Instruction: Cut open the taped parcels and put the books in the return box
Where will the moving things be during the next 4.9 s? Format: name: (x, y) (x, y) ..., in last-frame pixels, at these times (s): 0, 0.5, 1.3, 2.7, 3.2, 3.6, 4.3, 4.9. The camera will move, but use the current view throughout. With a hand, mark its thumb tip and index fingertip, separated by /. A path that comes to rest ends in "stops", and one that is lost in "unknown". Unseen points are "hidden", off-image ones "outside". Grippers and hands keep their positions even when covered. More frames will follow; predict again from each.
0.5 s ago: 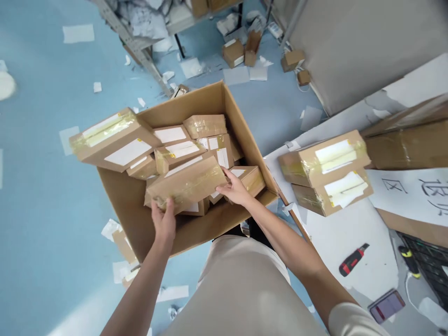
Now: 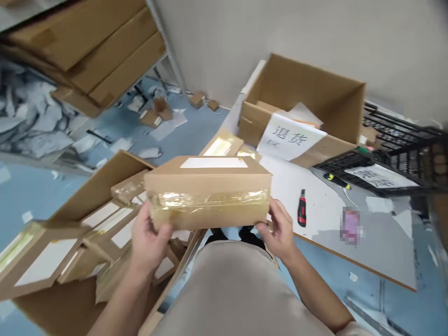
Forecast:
small taped cardboard parcel: (209, 193) (298, 194) (284, 197) (281, 197) (286, 197) (287, 194) (286, 196) (282, 196)
left hand: (174, 217)/(165, 198) (284, 191)/(274, 178) (265, 204)/(263, 187) (259, 203)/(259, 192) (267, 190)/(265, 190) (267, 186)/(265, 183) (264, 186)/(264, 191) (255, 195)/(256, 188)
right hand: (259, 226)/(263, 195) (316, 215)/(315, 205) (298, 219)/(299, 207) (294, 221)/(296, 211) (313, 205)/(301, 208) (313, 203)/(304, 202) (310, 206)/(302, 207) (304, 216)/(301, 208)

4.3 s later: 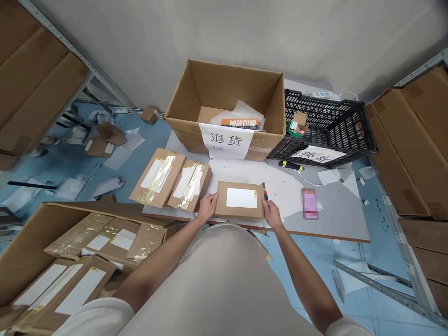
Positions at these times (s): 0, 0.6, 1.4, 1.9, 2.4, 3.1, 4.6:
red and black utility knife: (265, 195) (265, 195) (265, 195) (267, 200) (279, 185) (233, 199) (283, 216)
left hand: (217, 197)/(220, 201) (214, 207)/(215, 198) (223, 202)/(220, 194) (223, 201)/(218, 192) (230, 218)/(237, 208) (228, 212)/(238, 206) (242, 213)/(241, 187)
right hand: (264, 202)/(260, 204) (264, 212)/(262, 204) (263, 201)/(260, 203) (266, 205)/(271, 199) (274, 197)/(276, 184) (246, 203)/(231, 196) (280, 218)/(280, 207)

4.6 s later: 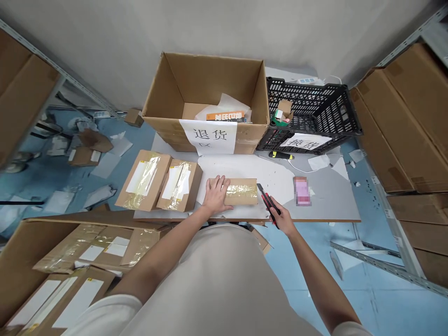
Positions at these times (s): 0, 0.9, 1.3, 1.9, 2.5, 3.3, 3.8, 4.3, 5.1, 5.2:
small taped cardboard parcel: (234, 192) (234, 191) (233, 183) (236, 187) (236, 186) (236, 183) (236, 185) (236, 186) (234, 193) (234, 193)
red and black utility knife: (268, 204) (273, 218) (250, 194) (256, 204) (266, 185) (269, 198) (272, 199) (286, 211) (262, 191) (262, 192)
left hand: (234, 207)/(230, 181) (234, 204)/(230, 178) (234, 198)/(222, 180) (231, 181)/(229, 167) (219, 187)/(213, 185) (235, 200)/(233, 171) (236, 199)/(233, 172) (236, 200)/(232, 172) (214, 189)/(215, 185) (212, 191)/(213, 187)
right hand: (271, 207)/(271, 197) (279, 220)/(275, 210) (253, 195)/(252, 193) (256, 205)/(256, 203) (267, 188)/(268, 188) (270, 198)/(267, 194) (271, 200)/(265, 195) (282, 213)/(282, 212) (260, 193)/(260, 191) (260, 196)/(260, 194)

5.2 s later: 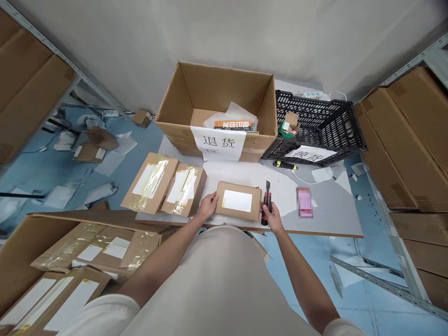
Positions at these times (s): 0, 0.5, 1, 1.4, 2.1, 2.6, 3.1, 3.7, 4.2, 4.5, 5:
small taped cardboard parcel: (238, 201) (238, 200) (241, 198) (241, 201) (241, 198) (242, 199) (244, 199) (244, 198) stops
red and black utility knife: (266, 203) (265, 213) (270, 195) (241, 199) (280, 203) (280, 212) (282, 219) (278, 227) (285, 231) (259, 200) (262, 208)
left hand: (216, 198)/(217, 194) (218, 212)/(218, 207) (231, 208)/(233, 201) (233, 214)/(239, 211) (234, 211)/(239, 208) (238, 213)/(240, 198) (239, 213)/(238, 185) (240, 212)/(238, 185) (242, 208)/(234, 183) (235, 206)/(228, 193) (235, 200)/(229, 183)
right hand: (264, 206)/(263, 203) (265, 213)/(263, 212) (269, 199)/(268, 197) (243, 203)/(240, 199) (283, 206)/(276, 203) (282, 212)/(279, 208) (280, 216)/(275, 210) (278, 226)/(273, 222) (281, 229)/(277, 225) (261, 200)/(257, 196) (262, 210)/(257, 208)

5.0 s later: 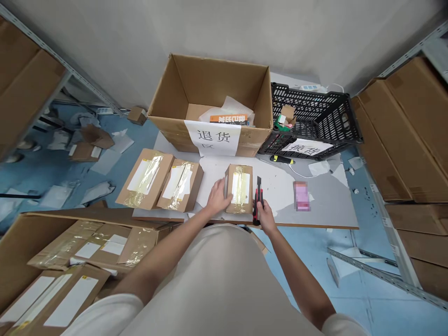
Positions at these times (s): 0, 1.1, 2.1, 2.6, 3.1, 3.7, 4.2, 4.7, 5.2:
red and black utility knife: (258, 201) (266, 194) (274, 202) (262, 191) (266, 202) (267, 217) stops
left hand: (231, 193)/(225, 177) (233, 202)/(231, 174) (233, 202)/(230, 175) (222, 197)/(211, 181) (219, 196)/(213, 179) (221, 205)/(232, 197) (218, 204)/(224, 175) (223, 195)/(220, 174) (221, 209)/(219, 178)
right hand: (258, 203)/(254, 201) (267, 198)/(265, 196) (277, 207)/(273, 205) (261, 195)/(259, 193) (268, 203)/(271, 200) (238, 177)/(239, 172) (238, 194)/(237, 177) (241, 217)/(237, 207) (247, 210)/(254, 185)

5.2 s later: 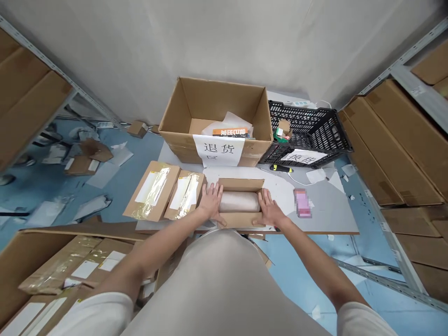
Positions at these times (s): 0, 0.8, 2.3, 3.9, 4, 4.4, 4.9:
small taped cardboard parcel: (240, 203) (237, 197) (215, 179) stops
tan paperback book: hidden hidden (234, 197) (258, 186) (255, 185) (245, 181) (246, 197)
white foam wrapping sheet: (239, 202) (235, 199) (254, 192) (213, 205) (212, 208) (207, 220) (184, 211)
left hand: (227, 218)/(224, 187) (227, 220)/(223, 186) (213, 187)/(247, 189) (207, 190)/(206, 175) unknown
right hand: (252, 218)/(258, 193) (228, 210)/(230, 197) (248, 198)/(247, 189) (263, 205)/(265, 196) (260, 204)/(263, 195) (252, 200)/(255, 188) (268, 177)/(258, 168)

